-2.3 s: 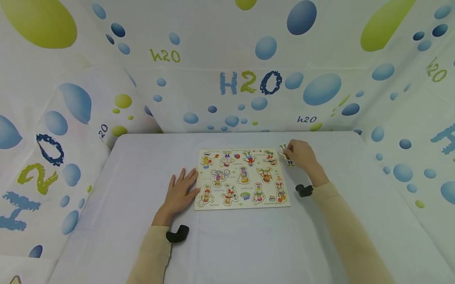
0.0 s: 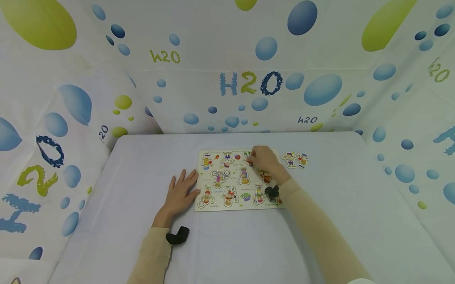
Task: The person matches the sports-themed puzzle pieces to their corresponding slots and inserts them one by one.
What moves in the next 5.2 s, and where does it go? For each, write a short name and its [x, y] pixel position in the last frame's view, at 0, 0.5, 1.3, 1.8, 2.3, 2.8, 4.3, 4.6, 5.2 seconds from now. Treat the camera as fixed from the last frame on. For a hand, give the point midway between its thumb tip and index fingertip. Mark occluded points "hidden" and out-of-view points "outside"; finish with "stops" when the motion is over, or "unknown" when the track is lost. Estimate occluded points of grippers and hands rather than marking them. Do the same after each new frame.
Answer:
blue and yellow animal puzzle piece: [302, 160] [302, 160] [302, 160] [302, 160] [302, 160] [302, 160] [248, 149] [228, 152] [207, 160]
right hand: [244, 158] [260, 149] [297, 154] [297, 159] [296, 159] [297, 160] [243, 151] [223, 155] [202, 160]

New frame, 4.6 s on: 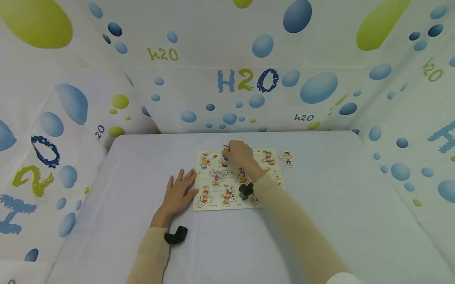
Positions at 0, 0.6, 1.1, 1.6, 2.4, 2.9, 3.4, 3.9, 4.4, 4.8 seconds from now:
blue and yellow animal puzzle piece: [226, 151] [205, 159] stops
right hand: [221, 154] [200, 159] [198, 160] [198, 161] [199, 161] [217, 147] [252, 138] [278, 144] [281, 156] [281, 157]

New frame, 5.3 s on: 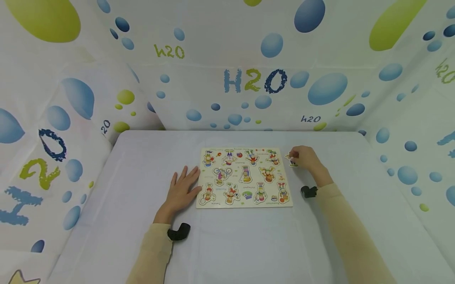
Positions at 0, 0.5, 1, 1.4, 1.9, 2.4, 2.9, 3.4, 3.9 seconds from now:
white and purple animal puzzle piece: [292, 159] [292, 157] [285, 148] [265, 145] [237, 149] [229, 154] [229, 157] stops
right hand: [287, 158] [288, 154] [281, 148] [260, 146] [232, 148] [225, 154] [225, 157] stops

